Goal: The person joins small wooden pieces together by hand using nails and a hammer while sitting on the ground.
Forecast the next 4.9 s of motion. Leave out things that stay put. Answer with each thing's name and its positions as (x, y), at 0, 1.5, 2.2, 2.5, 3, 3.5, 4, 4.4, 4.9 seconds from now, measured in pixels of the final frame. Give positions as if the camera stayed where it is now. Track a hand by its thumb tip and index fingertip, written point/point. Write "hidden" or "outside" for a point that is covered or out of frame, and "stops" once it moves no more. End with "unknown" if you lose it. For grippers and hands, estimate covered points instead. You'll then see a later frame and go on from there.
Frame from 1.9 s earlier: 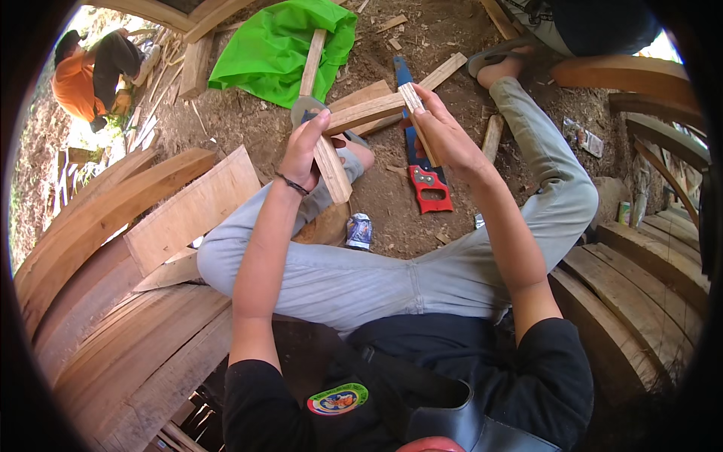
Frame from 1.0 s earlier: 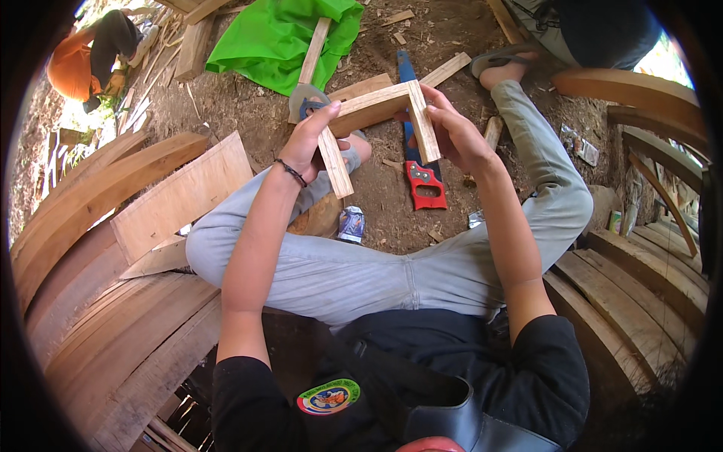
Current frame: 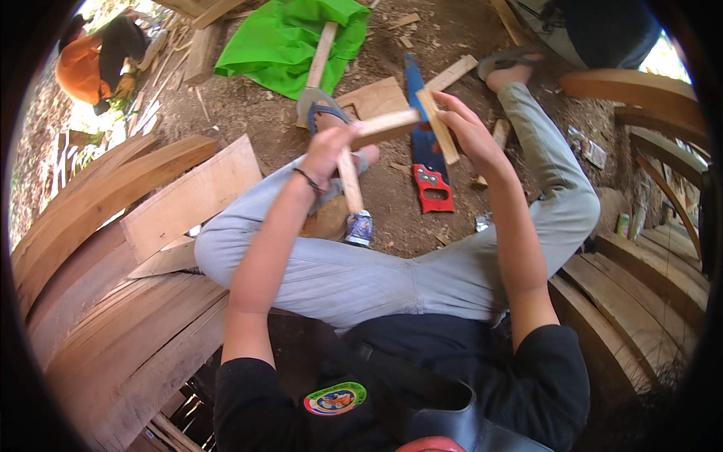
light wooden block: (349, 181) (359, 180) (375, 171) (373, 172) (367, 171) (363, 171) (353, 178) (353, 177) (355, 141)
small wooden block: (437, 127) (439, 133) (440, 116) (416, 112) (411, 110) (408, 103) (431, 141) (432, 143) (448, 132)
left hand: (356, 123)/(358, 133) (354, 119)/(379, 139) (367, 180)/(335, 116) (346, 171)/(329, 113) (325, 167)/(315, 110) (339, 150)/(333, 111) (352, 121)/(361, 131) (353, 119)/(359, 132) (378, 151)/(358, 107)
right hand: (441, 115)/(430, 96) (449, 120)/(435, 99) (451, 137)/(445, 78) (440, 141)/(452, 75) (445, 143)/(447, 77) (442, 131)/(441, 76) (427, 128)/(414, 111) (426, 127)/(415, 111) (430, 147)/(431, 87)

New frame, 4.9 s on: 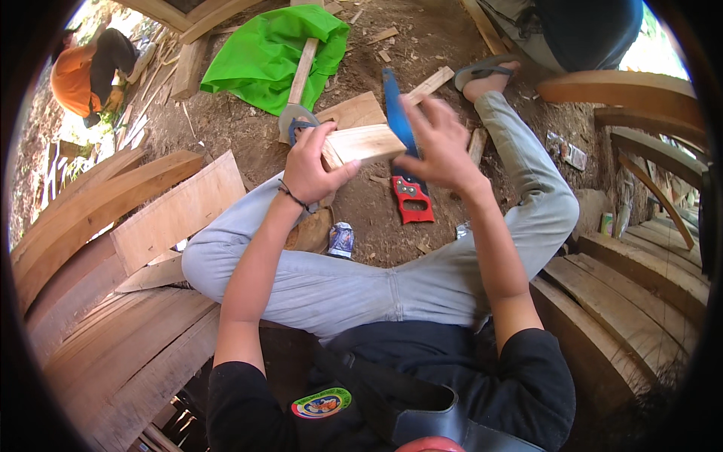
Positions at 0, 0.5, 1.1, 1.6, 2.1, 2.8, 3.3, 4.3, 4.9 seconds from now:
light wooden block: (331, 156) (347, 174) hidden hidden (307, 205) (311, 207) (311, 210) (315, 208) (307, 212)
wide wooden block: (368, 144) (365, 174) hidden hidden hidden hidden hidden hidden hidden
small wooden block: (427, 143) (444, 131) stops
left hand: (353, 164)/(334, 122) (370, 209)/(344, 120) (360, 201)/(351, 168) (353, 218)/(353, 191) (345, 217)/(348, 196) (347, 213)/(348, 197) (349, 211)/(349, 198) (351, 215)/(351, 195) (344, 218)/(345, 197)
right hand: (404, 159)/(403, 100) (365, 208)/(355, 147) (357, 212)/(349, 172) (401, 133)/(404, 110) (659, 59)/(645, 62) (642, 71)/(628, 73) (538, 132)/(543, 135) (527, 143)/(528, 144) (634, 44)/(632, 50)

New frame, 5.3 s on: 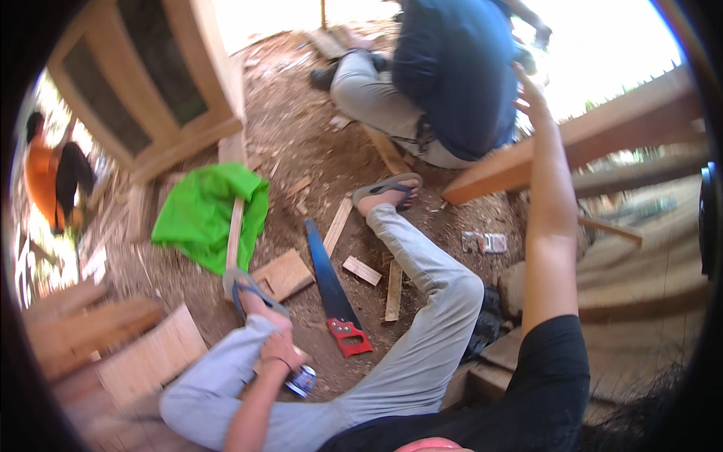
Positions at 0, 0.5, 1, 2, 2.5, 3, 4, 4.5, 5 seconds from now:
light wooden block: (247, 364) (223, 372) (184, 383) (216, 383) (224, 383) (222, 333) (215, 326) (129, 366) (139, 380)
wide wooden block: hidden hidden (150, 362) hidden hidden (410, 272) (359, 297) (325, 350) (318, 334)
claw hammer with wooden handle: hidden (533, 110) (350, 287) (324, 301) (314, 307) stops
left hand: (307, 359)/(285, 333) (314, 359)/(289, 337) (129, 365)/(140, 334) (142, 313)/(116, 309) (221, 347)/(213, 333) (241, 317)/(236, 314) (206, 299)/(200, 296) (120, 351)/(122, 354) (124, 360)/(125, 360)
right hand: (515, 72)/(545, 80) (531, 103)/(541, 97) (366, 272)/(376, 267) (198, 241)/(195, 230) (371, 249)/(371, 243) (403, 292)/(412, 284) (358, 290)/(368, 279) (315, 348)/(313, 340) (317, 306)/(328, 322)

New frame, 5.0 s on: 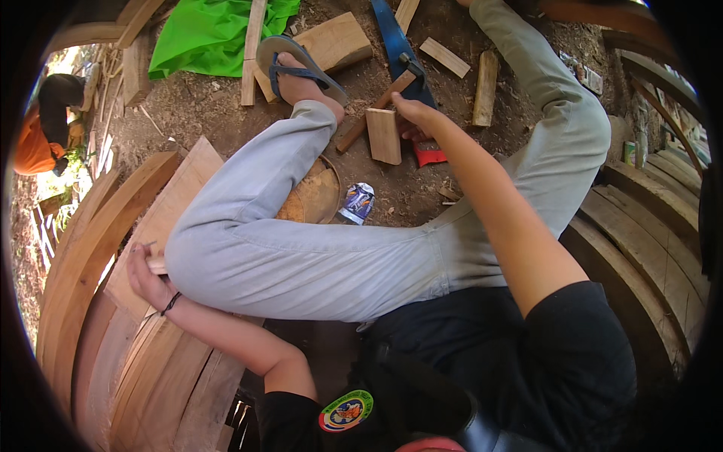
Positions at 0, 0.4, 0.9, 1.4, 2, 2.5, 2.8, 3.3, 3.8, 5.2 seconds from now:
light wooden block: (157, 262) (143, 334) (172, 292) (195, 305) (230, 264) (256, 224) (271, 224) (304, 301) (334, 179) (362, 148)
wide wooden block: (383, 136) (385, 129) (408, 133) (408, 133) (408, 133) (408, 133) (377, 84) outside (382, 108) (392, 115)
hand saw with red handle: (407, 73) (407, 73) (407, 73) (407, 73) (415, 81) outside stops
claw hammer with wooden handle: (389, 97) (393, 78) (399, 94) (482, 81) (491, 73) stops
metal nail: hidden (110, 335) (129, 290) (157, 300) (198, 251) (227, 204) (234, 180) (262, 249) (340, 97) (390, 98)
left hand: (133, 248)/(137, 246) (100, 343)/(93, 325) (116, 302)/(109, 273) (142, 307)/(139, 285) (183, 256)/(182, 245) (213, 207)/(211, 197) (245, 184)/(237, 180) (237, 263)/(221, 235) (333, 90)/(320, 71) (385, 106)/(376, 105)
right hand: (385, 97)/(394, 120) (385, 76)/(392, 84) (394, 71)/(390, 80) (471, 80)/(477, 70) (416, 93)/(420, 96) (375, 73)/(391, 45) (371, 104)/(399, 71) (378, 29)/outside (394, 137)/(381, 92) (389, 131)/(383, 105)

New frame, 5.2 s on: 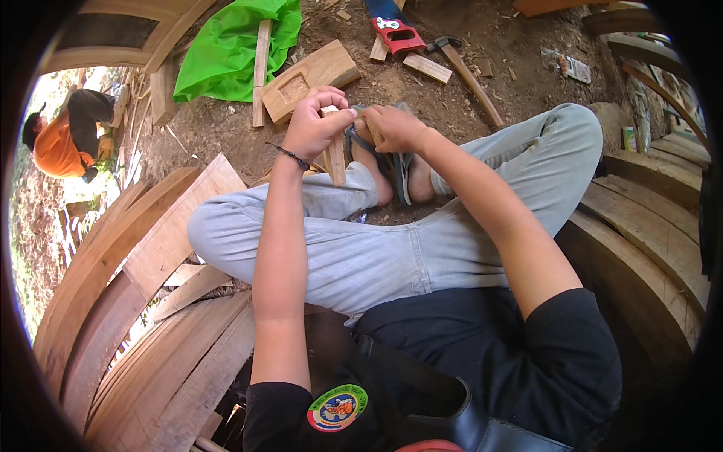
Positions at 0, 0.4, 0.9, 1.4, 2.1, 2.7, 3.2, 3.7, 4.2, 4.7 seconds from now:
light wooden block: (336, 153) (341, 149) (347, 150) (338, 166) (348, 152) (370, 128) (371, 128) (372, 126) (316, 80) (325, 82)
wide wooden block: (372, 128) (374, 120) (374, 120) (374, 120) (383, 116) hidden hidden hidden (368, 129) (368, 129)
metal nail: (355, 108) hidden hidden hidden hidden (415, 80) (404, 80) (396, 85) (412, 34) (405, 26)
left hand: (351, 115)/(344, 116) (362, 120)/(355, 117) (364, 115)/(355, 110) (342, 133)/(316, 129) (360, 164)/(338, 139) (358, 151)/(361, 108) (361, 152)/(361, 109) (362, 149)/(362, 107) (326, 101)/(299, 64) (366, 43)/(356, 26)
right hand: (374, 144)/(367, 120) (372, 138)/(361, 105) (360, 127)/(351, 121) (364, 129)/(389, 115) (375, 127)/(390, 112) (416, 90)/(419, 96) (407, 84)/(406, 81) (389, 87)/(388, 85) (430, 33)/(424, 25) (404, 23)/(408, 24)

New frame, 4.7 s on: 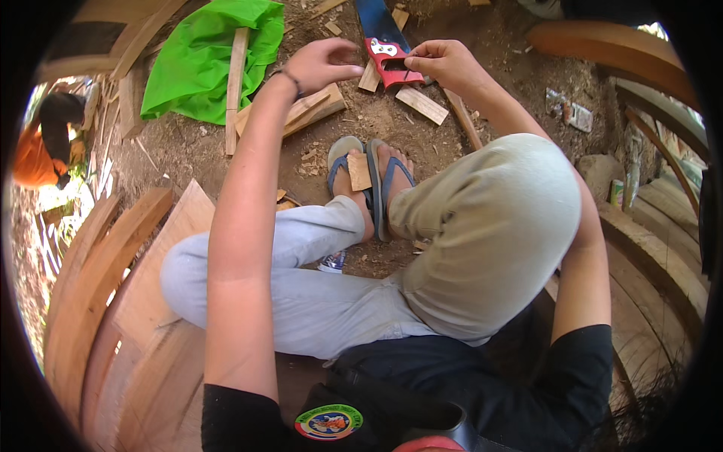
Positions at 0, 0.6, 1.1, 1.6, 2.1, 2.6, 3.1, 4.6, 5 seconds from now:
light wooden block: (307, 108) (307, 108) (307, 108) (307, 108) (307, 108) (307, 108) (307, 108) (314, 95) (319, 95)
claw hammer with wooden handle: (463, 116) (462, 123) (462, 128) (457, 80) (390, 86) (365, 80) (362, 84) (366, 70) (373, 46)
metal nail: (408, 66) (337, 77) (293, 88) (305, 92) (305, 94) (320, 91) hidden (312, 87) (312, 87)
left hand: (358, 79)/(347, 51) (341, 61)/(338, 61) (292, 86)/(294, 87) (316, 90)/(311, 88) (314, 91)/(310, 89) (321, 94)/(316, 86) (324, 89)/(320, 85) (290, 84)/(284, 86) (292, 83)/(288, 89)
right hand: (408, 63)/(410, 62) (411, 75)/(416, 69) (456, 131)/(458, 135) (451, 90)/(445, 89) (397, 91)/(388, 105) (378, 88)/(377, 101) (366, 88)/(376, 96) (366, 86)/(373, 84) (362, 82)/(370, 76)

